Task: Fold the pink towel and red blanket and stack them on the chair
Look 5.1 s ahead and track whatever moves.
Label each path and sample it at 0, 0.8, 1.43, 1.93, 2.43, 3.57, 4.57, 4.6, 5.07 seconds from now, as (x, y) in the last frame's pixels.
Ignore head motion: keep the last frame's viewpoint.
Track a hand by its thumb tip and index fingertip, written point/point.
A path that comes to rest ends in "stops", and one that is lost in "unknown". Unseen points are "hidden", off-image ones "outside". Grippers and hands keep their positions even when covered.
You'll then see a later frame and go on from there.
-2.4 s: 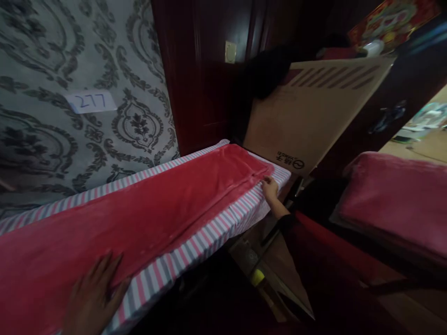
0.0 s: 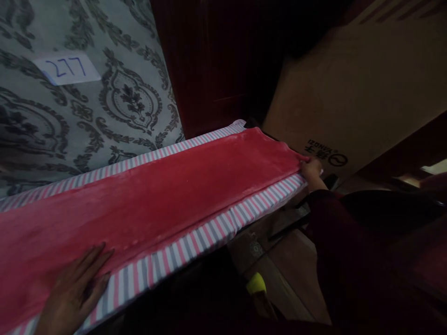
red plush blanket: (136, 208) (135, 216) (128, 217) (138, 202) (138, 202) hidden (185, 184) (185, 185) (188, 181)
left hand: (103, 278)/(107, 254) (147, 250)/(153, 244) (143, 246)/(150, 238) (157, 236)/(157, 217) (166, 193)/(168, 182) (206, 171)/(205, 162) (174, 156)/(171, 153) (172, 156)/(168, 154) (165, 150)/(162, 156)
right hand: (301, 161)/(302, 159) (236, 197)/(229, 198) (240, 191)/(231, 186) (240, 182)/(240, 171) (261, 158)/(262, 150) unknown

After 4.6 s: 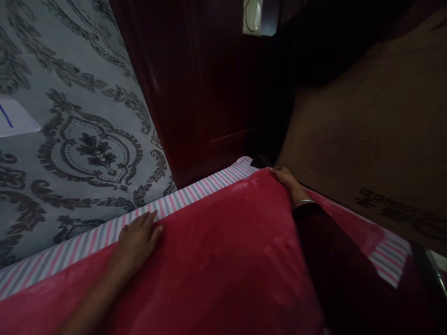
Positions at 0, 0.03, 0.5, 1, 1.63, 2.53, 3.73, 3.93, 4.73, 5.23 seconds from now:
red plush blanket: (175, 279) (175, 278) (179, 266) (175, 272) (160, 288) (133, 306) outside outside outside outside
left hand: (158, 225)/(156, 216) (155, 224)/(153, 217) (147, 214)/(144, 220) (153, 220)/(152, 225) (156, 218)/(150, 228) outside/(231, 309) outside outside unknown
right hand: (267, 169)/(268, 173) (267, 169)/(268, 173) (264, 167)/(264, 161) (272, 173)/(276, 177) (305, 192)/(315, 196) (329, 202)/(332, 203) outside outside outside outside

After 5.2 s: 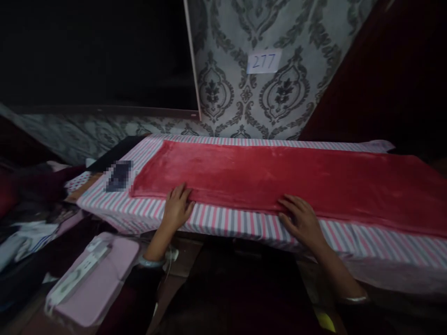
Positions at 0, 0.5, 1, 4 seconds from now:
left hand: (192, 201)/(191, 190) (148, 198)/(153, 187) (133, 200)/(143, 192) (148, 174)/(144, 176)
right hand: (281, 212)/(278, 200) (265, 208)/(251, 199) (264, 212)/(251, 205) (261, 212)/(252, 205)

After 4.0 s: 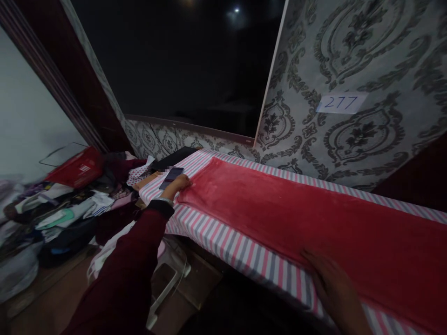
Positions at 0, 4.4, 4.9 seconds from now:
red plush blanket: (321, 224) hidden (313, 217)
right hand: (312, 268)/(300, 254) (382, 211)/(387, 206) (358, 221)/(358, 212)

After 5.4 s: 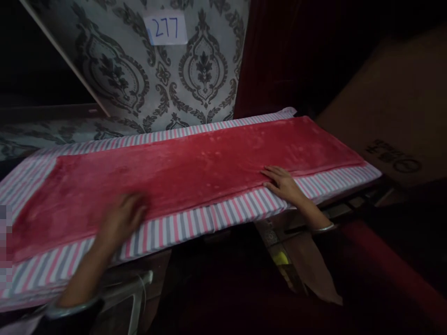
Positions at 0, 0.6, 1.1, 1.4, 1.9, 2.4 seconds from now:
red plush blanket: (192, 169) (192, 169) (194, 164) (195, 161) (196, 161) (187, 162)
left hand: (143, 207)/(143, 199) (182, 202)/(186, 198) (181, 204)/(185, 198) (179, 203)/(184, 196) (179, 207)/(184, 200) (179, 206)/(188, 195)
right hand: (263, 182)/(258, 171) (273, 177)/(263, 173) unknown

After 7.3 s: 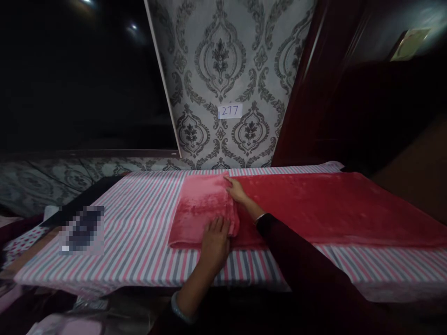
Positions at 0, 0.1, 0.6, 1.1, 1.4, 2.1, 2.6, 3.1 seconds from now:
left hand: (223, 239)/(231, 222) (229, 239)/(236, 221) (241, 239)/(247, 222) (218, 217)/(218, 204) (209, 213)/(210, 202) (213, 187)/(209, 179) (215, 206)/(214, 194) (213, 209)/(212, 196)
right hand: (228, 188)/(224, 176) (234, 188)/(230, 175) (240, 190)/(236, 180) (227, 205)/(229, 192) (229, 201)/(229, 193) (225, 186)/(229, 178) (224, 225)/(225, 204) (248, 234)/(245, 217)

